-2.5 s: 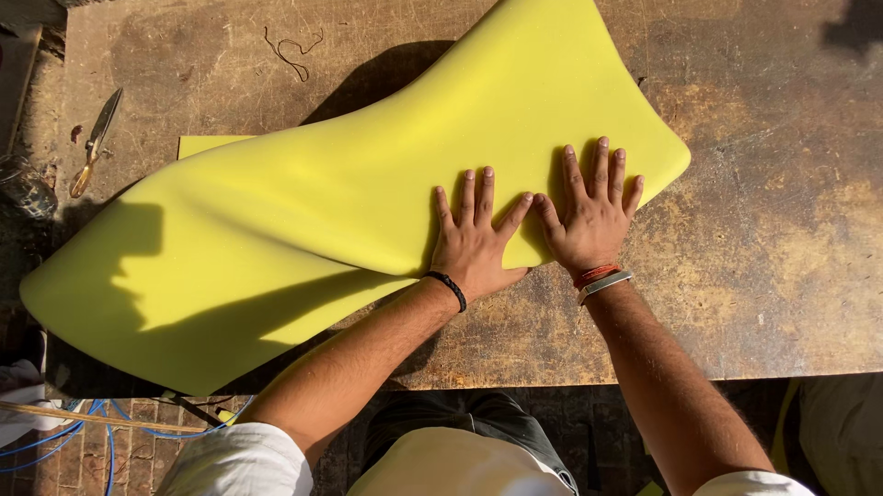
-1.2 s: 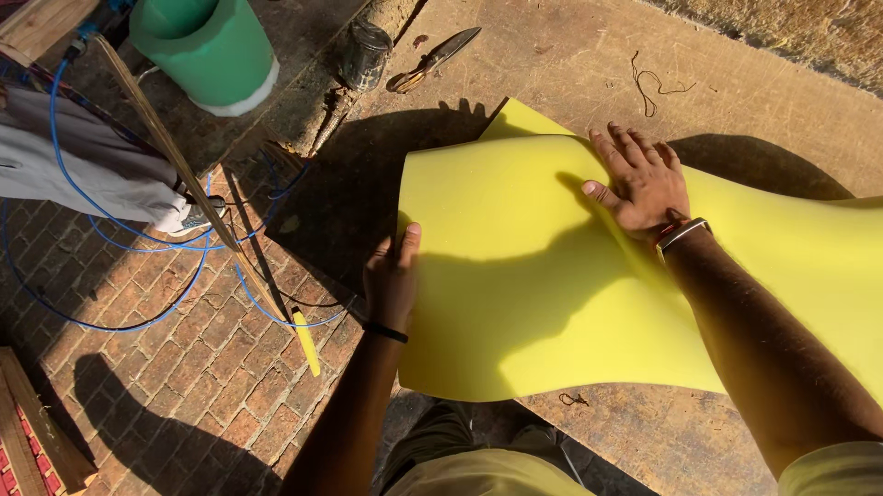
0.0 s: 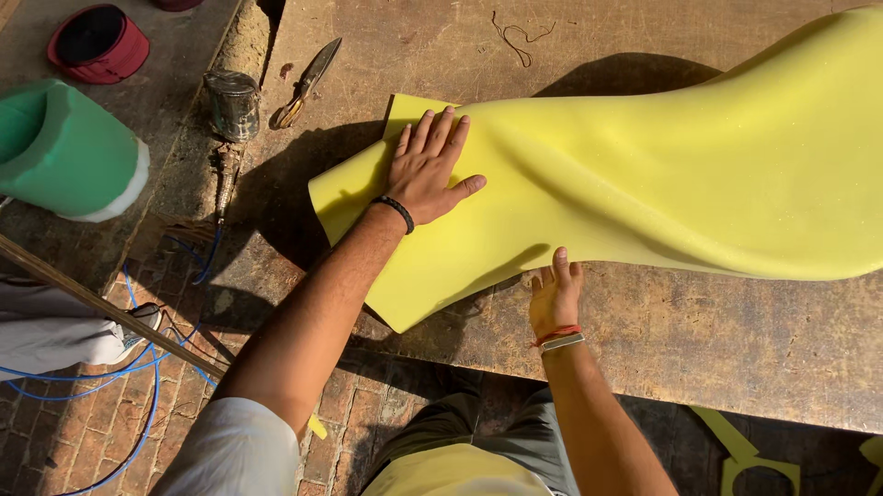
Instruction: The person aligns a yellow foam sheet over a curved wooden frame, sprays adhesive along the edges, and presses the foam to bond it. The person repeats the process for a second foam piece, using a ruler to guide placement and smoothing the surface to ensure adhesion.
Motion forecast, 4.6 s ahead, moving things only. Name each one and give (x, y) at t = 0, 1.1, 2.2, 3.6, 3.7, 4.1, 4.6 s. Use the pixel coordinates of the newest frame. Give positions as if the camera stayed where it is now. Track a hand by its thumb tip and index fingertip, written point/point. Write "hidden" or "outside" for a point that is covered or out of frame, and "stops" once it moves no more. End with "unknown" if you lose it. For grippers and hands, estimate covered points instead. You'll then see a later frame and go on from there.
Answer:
large yellow foam sheet: (648, 179) (671, 200) (667, 190) (591, 193) (604, 190) (652, 198) (657, 202)
left hand: (481, 181)/(460, 117) (580, 221)/(594, 142) (542, 204)/(546, 169) (338, 255)/(307, 221) (360, 202)/(332, 167) (414, 200)/(380, 153) (547, 190)/(541, 131)
right hand: (561, 243)/(574, 245) (480, 356)/(479, 347) (590, 184)/(616, 134) (384, 224)/(377, 178) (385, 223)/(377, 178) (567, 118)/(609, 67) (531, 183)/(560, 131)

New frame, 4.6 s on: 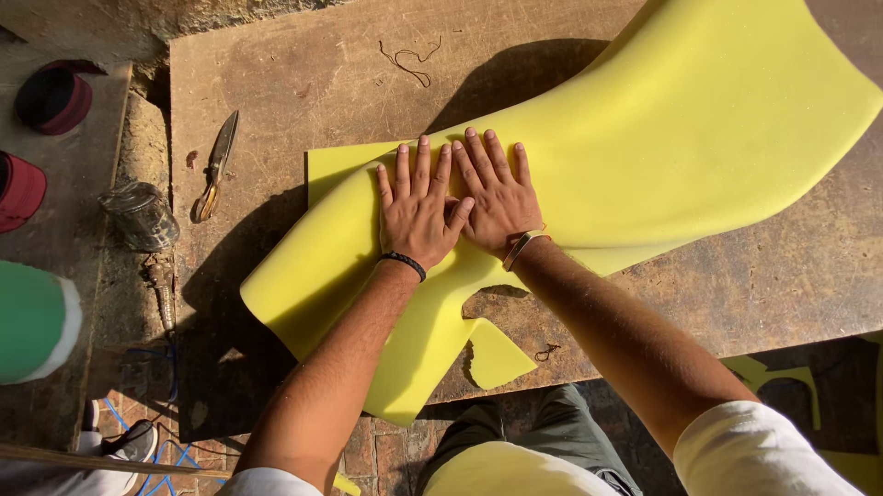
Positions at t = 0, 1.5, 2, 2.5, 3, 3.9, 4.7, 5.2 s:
large yellow foam sheet: (573, 179) (567, 168) (568, 165) (571, 155) (525, 163) (574, 163) (472, 181) (471, 199)
left hand: (469, 198)/(444, 145) (540, 96)/(505, 88) (756, 56)/(746, 25) (763, 57)/(750, 20) (733, 166)/(708, 114) (397, 235)/(343, 210) (342, 295)/(291, 263) (330, 334)/(306, 328)
right hand: (451, 196)/(462, 139) (741, 118)/(794, 82) (749, 131)/(803, 94) (761, 117)/(822, 89) (734, 88)/(793, 54) (484, 210)/(464, 159) (321, 268)/(318, 200) (316, 285)/(312, 219)

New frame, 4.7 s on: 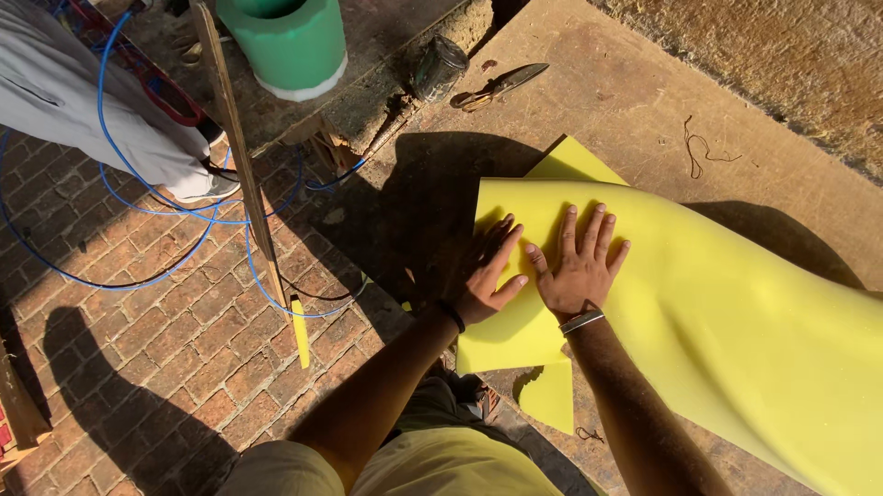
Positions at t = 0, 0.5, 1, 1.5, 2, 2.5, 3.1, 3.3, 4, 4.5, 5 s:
large yellow foam sheet: (738, 324) (725, 334) (698, 328) (702, 333) (694, 311) (688, 298) (709, 325) (714, 328) (723, 327) (794, 354) (794, 384)
long ruler-like metal blade: hidden hidden (461, 211) (456, 242) (539, 278) (538, 292) (514, 281) (521, 280) (539, 281) (614, 259) (676, 257)
left hand: (522, 279)/(516, 226) (454, 283)/(444, 263) (438, 295)/(436, 288) (495, 323)/(514, 310) (528, 332)/(519, 300) (519, 304)/(512, 306) (512, 309)/(503, 313) (510, 310)/(502, 314) (506, 306)/(498, 312) (490, 285)/(482, 289) (470, 268)/(450, 259)
right hand: (529, 249)/(573, 206) (512, 255)/(558, 213) (479, 247)/(531, 209) (509, 328)/(517, 299) (611, 327)/(608, 315) (609, 318)/(597, 313) (563, 302)/(543, 275) (574, 298)/(556, 277) (589, 303)/(560, 269) (676, 277)/(642, 245) (740, 278)/(717, 251)

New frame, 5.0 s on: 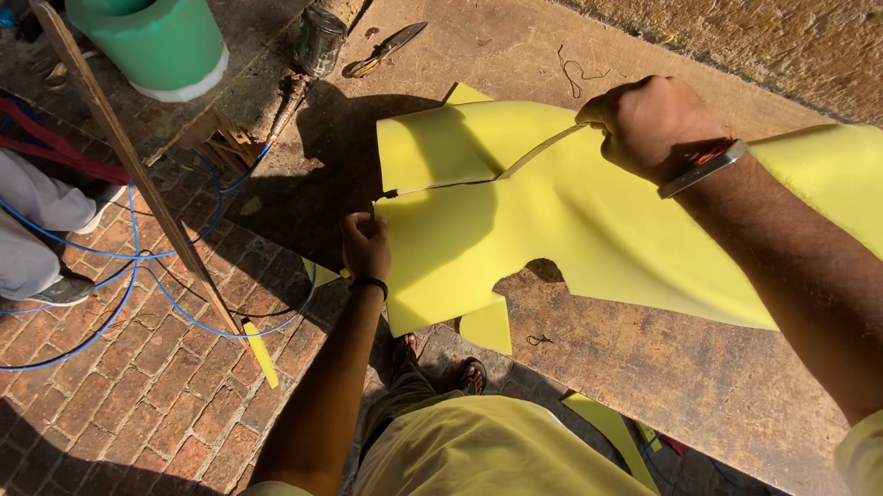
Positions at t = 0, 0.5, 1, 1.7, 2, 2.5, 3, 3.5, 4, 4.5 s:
large yellow foam sheet: (662, 220) (640, 213) (667, 221) (669, 213) (671, 212) stops
curved yellow foam offcut: hidden (486, 268) (554, 286) (575, 303) (585, 313) (599, 325) (615, 324) (613, 318) (620, 320) (627, 326)
long ruler-like metal blade: (549, 143) (593, 191) (687, 248) (751, 315) (781, 341) (843, 354) outside outside outside outside
left hand: (385, 211)/(365, 208) (387, 219)/(377, 219) (512, 291)/(512, 279) (637, 308)/(630, 275) (646, 320)/(640, 286) (682, 349)/(674, 315) (692, 356)/(692, 331) (681, 351)/(677, 334) (684, 348)/(693, 335) (699, 362)/(705, 347)
right hand: (599, 144)/(579, 129) (645, 190)/(630, 181) (743, 268)/(728, 239) (796, 332)/(776, 311) (840, 355)/(813, 335) outside outside outside outside outside

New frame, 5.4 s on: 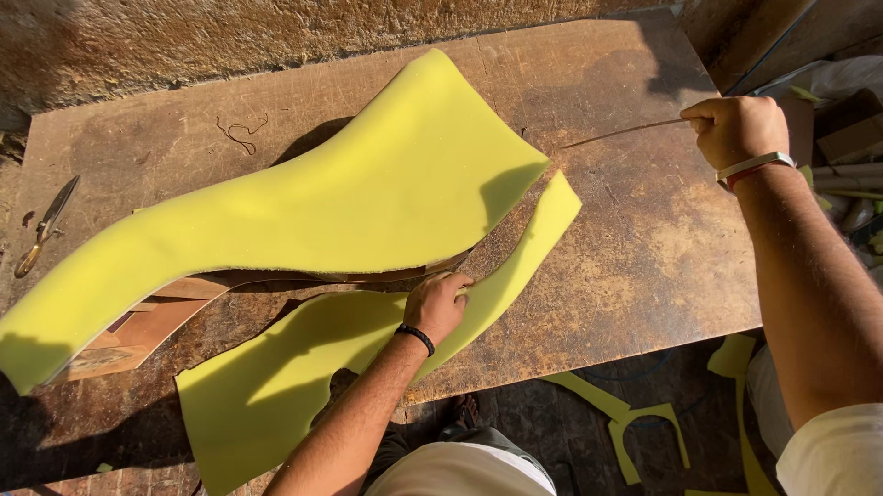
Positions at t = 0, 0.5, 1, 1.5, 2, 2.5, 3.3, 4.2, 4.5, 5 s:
large yellow foam sheet: (310, 214) (310, 214) (310, 214) (310, 214) (300, 213) (327, 242) (352, 203) (292, 235) (185, 278) (161, 280)
curved wooden frame: (221, 284) (221, 284) (221, 284) (221, 284) (184, 305) (353, 265) (484, 398) (382, 423) (274, 445) (310, 369)
curved yellow foam offcut: (352, 333) (488, 302) (677, 158) (660, 204) (623, 216) stops
long ruler-like metal blade: (637, 130) (668, 293) outside (771, 238) (545, 83) (308, 154) (349, 261) (373, 185) (226, 220) (298, 202)
left hand: (467, 298)/(472, 284) (622, 240)/(626, 224) (490, 249)/(488, 227) (423, 283)/(403, 227) (422, 314)/(409, 246) (392, 313)/(354, 273) (363, 289)/(367, 226) (233, 321)/(270, 287) (145, 340)/(184, 318) (95, 401)/(99, 367)
right hand: (695, 116)/(686, 108) (589, 318)/(584, 319) (858, 146)/(862, 140) (689, 227)/(688, 229) (496, 188)/(496, 185) (364, 117)/(368, 112) (465, 278)/(461, 264) (393, 252)/(398, 257) (252, 276)/(249, 271) (321, 261)/(318, 264)

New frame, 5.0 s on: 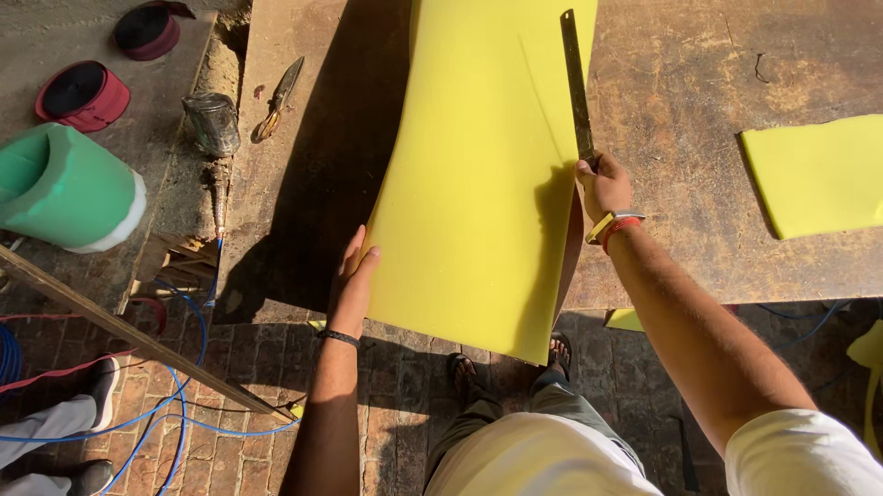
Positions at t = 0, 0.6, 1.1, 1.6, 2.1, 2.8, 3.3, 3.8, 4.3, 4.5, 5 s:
large yellow foam sheet: (483, 138) (469, 154) (628, 170) (550, 45) (483, 16) (554, 39) (530, 10) (542, 43) stops
curved wooden frame: (570, 255) (560, 249) (576, 332) (584, 199) stops
long ruler-like metal blade: (577, 90) (534, 54) (701, 151) outside outside (674, 40) (519, 113) (390, 156) (302, 222) (286, 200) (270, 209)
left hand: (376, 251)/(363, 226) (340, 232)/(352, 233) (419, 172)/(425, 172) (340, 215)/(355, 234) (489, 139)/(462, 90) (476, 130)/(446, 112) (441, 188)/(421, 169) (390, 232)/(397, 210) (333, 243)/(331, 236) (320, 242)/(317, 233) (242, 196)/(221, 186)
right hand: (579, 156)/(576, 158) (538, 116)/(542, 126) (653, 212)/(653, 223) outside outside (630, 129)/(617, 141) (494, 182)/(485, 193) (395, 218)/(386, 232) (381, 170)/(387, 152) (371, 142)/(385, 105) (290, 198)/(291, 183)

